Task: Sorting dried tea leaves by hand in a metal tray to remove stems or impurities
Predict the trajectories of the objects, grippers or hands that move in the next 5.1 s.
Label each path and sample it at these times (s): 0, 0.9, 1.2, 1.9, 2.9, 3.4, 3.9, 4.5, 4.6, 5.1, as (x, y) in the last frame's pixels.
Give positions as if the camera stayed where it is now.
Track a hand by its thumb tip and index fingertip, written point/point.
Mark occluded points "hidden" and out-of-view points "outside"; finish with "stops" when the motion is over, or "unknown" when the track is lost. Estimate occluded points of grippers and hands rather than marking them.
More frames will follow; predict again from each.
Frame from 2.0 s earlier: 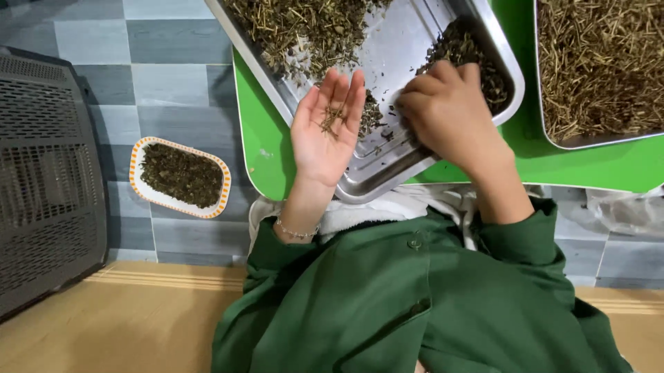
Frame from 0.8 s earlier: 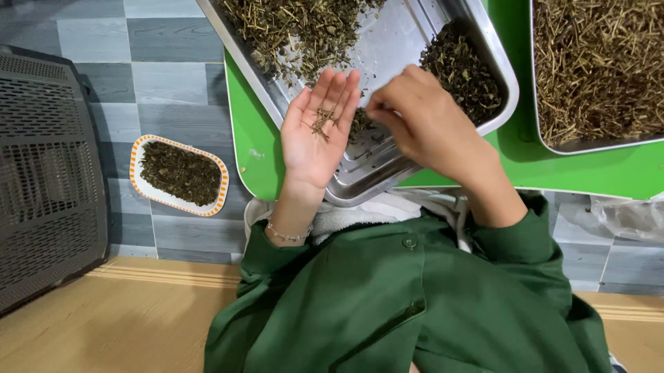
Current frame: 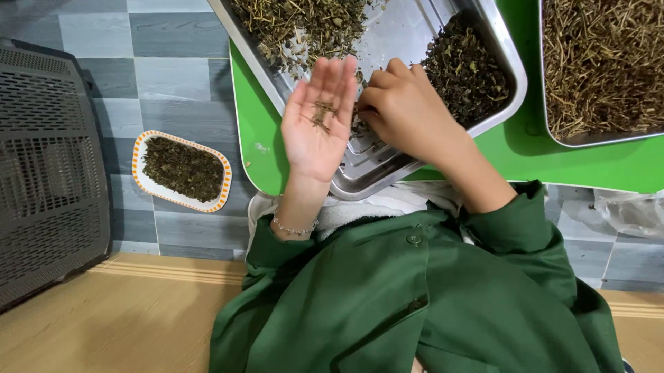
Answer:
small bunch of dried tea stems: (323, 114) (308, 116) (310, 113) (336, 118) (306, 112) (339, 119) (350, 125) (323, 115) (312, 113) (315, 111)
left hand: (303, 83)/(320, 61) (284, 91)/(288, 66) (286, 91)/(292, 66) (325, 83)/(350, 64) (287, 80)/(298, 60) (327, 84)/(355, 63) (338, 90)/(363, 73) (305, 84)/(321, 64) (293, 84)/(305, 62) (295, 84)/(307, 63)
right hand: (365, 113)/(370, 106) (352, 99)/(364, 96) (369, 96)/(369, 97) (354, 91)/(338, 98) (371, 87)/(370, 85) (371, 98)/(370, 104) (369, 91)/(355, 97) (391, 82)/(394, 55) (393, 92)/(391, 71) (385, 104)/(376, 97)

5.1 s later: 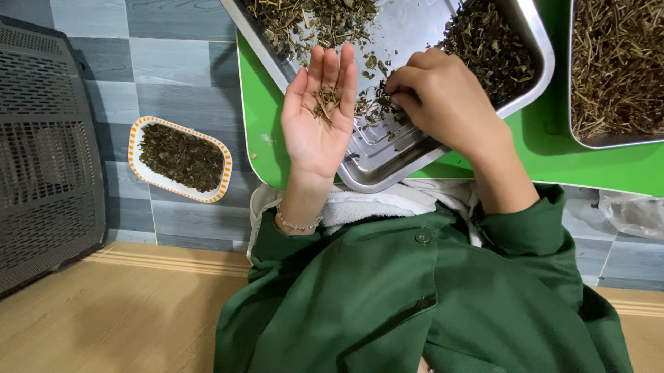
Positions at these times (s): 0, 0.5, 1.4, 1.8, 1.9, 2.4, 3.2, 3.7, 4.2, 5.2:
small bunch of dried tea stems: (325, 103) (327, 103) (347, 107) (347, 107) (346, 106) (347, 106) (338, 104) stops
left hand: (304, 74)/(318, 51) (306, 73)/(321, 52) (333, 74)/(361, 54) (331, 75)/(357, 56) (330, 74)/(357, 57) (331, 72)/(359, 56) (320, 76)/(332, 57) stops
right hand: (398, 97)/(390, 90) (387, 104)/(388, 102) (406, 100)/(417, 94) (420, 90)/(418, 89) (422, 88)/(418, 87) (411, 91)/(414, 85) (389, 99)/(397, 100) (398, 100)/(393, 94) (399, 91)/(398, 94) (388, 111)/(398, 108)

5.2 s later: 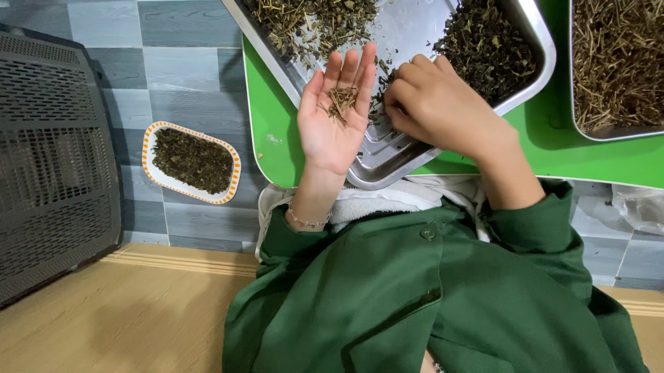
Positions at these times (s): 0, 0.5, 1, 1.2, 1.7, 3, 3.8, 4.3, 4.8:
small bunch of dried tea stems: (340, 102) (342, 102) (325, 103) (327, 103) (328, 103) (331, 106) (359, 114) (347, 114) (348, 113)
left hand: (322, 72)/(337, 56) (321, 70)/(339, 50) (304, 74)/(309, 59) (305, 75)/(310, 60) (307, 75)/(314, 60) (309, 78)/(316, 64) (345, 80)/(369, 72) (329, 84)/(346, 73) (331, 84)/(349, 73)
right hand: (388, 107)/(398, 104) (387, 70)/(386, 70) (394, 105)/(387, 100) (400, 102)/(391, 96) (391, 107)/(388, 99) (436, 77)/(435, 86) (414, 69)/(410, 68) (424, 72)/(420, 73) (414, 86)/(413, 87)

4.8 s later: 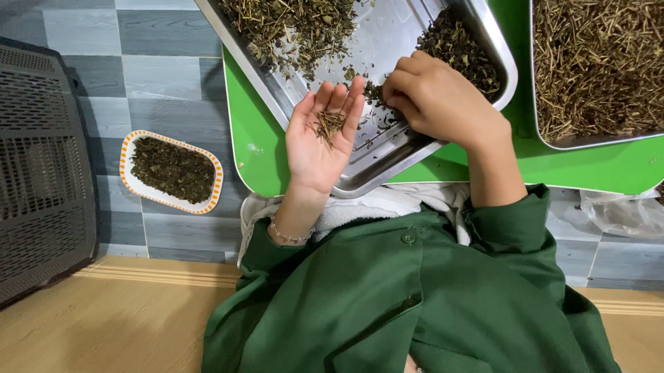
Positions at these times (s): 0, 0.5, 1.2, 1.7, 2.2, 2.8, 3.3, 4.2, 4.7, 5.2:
left hand: (312, 96)/(329, 86) (331, 93)/(362, 76) (329, 92)/(356, 76) (304, 94)/(315, 72) (305, 94)/(319, 74) (311, 90)/(330, 75) (312, 90)/(337, 69) (302, 96)/(317, 74) stops
right hand: (393, 98)/(392, 99) (360, 114)/(354, 113) (380, 81)/(383, 81) (377, 91)/(375, 85) (378, 85)/(382, 83) (403, 60)/(404, 60) (387, 53)/(384, 48) (386, 76)/(377, 63) (378, 94)/(367, 94) (378, 83)/(378, 84)

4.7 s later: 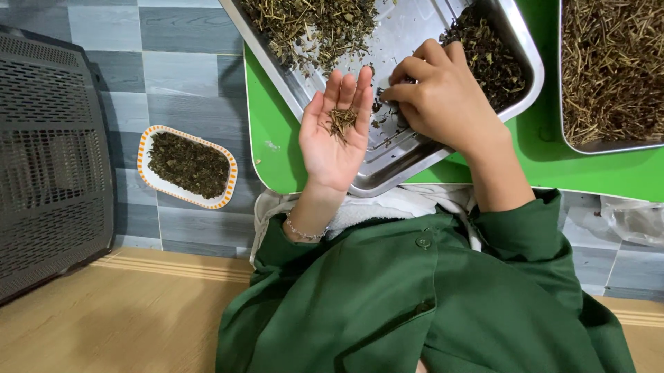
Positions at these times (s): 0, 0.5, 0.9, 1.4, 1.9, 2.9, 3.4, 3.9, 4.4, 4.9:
small bunch of dried tea stems: (341, 122) (341, 123) (341, 122) (341, 121) (342, 121) (336, 119) (335, 116) (330, 119) stops
left hand: (322, 95)/(338, 74) (322, 96)/(337, 76) (323, 94)/(338, 75) (322, 94)/(338, 76) (323, 91)/(342, 74) (316, 90)/(329, 70) (315, 89)/(327, 68) (308, 92)/(313, 71) (307, 94)/(313, 75) (306, 98)/(306, 87)
right hand: (398, 95)/(386, 95) (398, 84)/(398, 85) (416, 84)/(422, 76) (411, 99)/(418, 98) (409, 102)/(418, 97) (384, 78)/(385, 78) (398, 85)/(393, 86) (383, 74)/(369, 55) (385, 101)/(375, 88) (382, 108)/(393, 109)

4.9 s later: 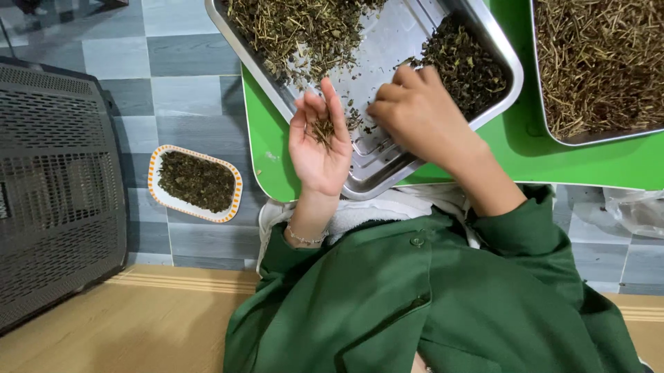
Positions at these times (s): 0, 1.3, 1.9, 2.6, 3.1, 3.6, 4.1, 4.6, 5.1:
small bunch of dried tea stems: (323, 131) (287, 116) (292, 120) (350, 129) (318, 121) (304, 116) (311, 116) (340, 120) (327, 119)
left hand: (302, 111)/(300, 100) (264, 97)/(260, 92) (272, 98)/(269, 95) (334, 99)/(354, 76) (299, 94)/(305, 78) (281, 92)/(284, 74) (290, 89)/(300, 74) (325, 91)/(347, 74) (310, 91)/(324, 72)
right hand: (373, 115)/(383, 116) (352, 127)/(355, 124) (394, 115)/(391, 115) (367, 132)/(357, 122) (380, 102)/(379, 91) (357, 114)/(370, 116) (371, 91)/(373, 95) (354, 99)/(339, 101) (373, 113)/(382, 113)

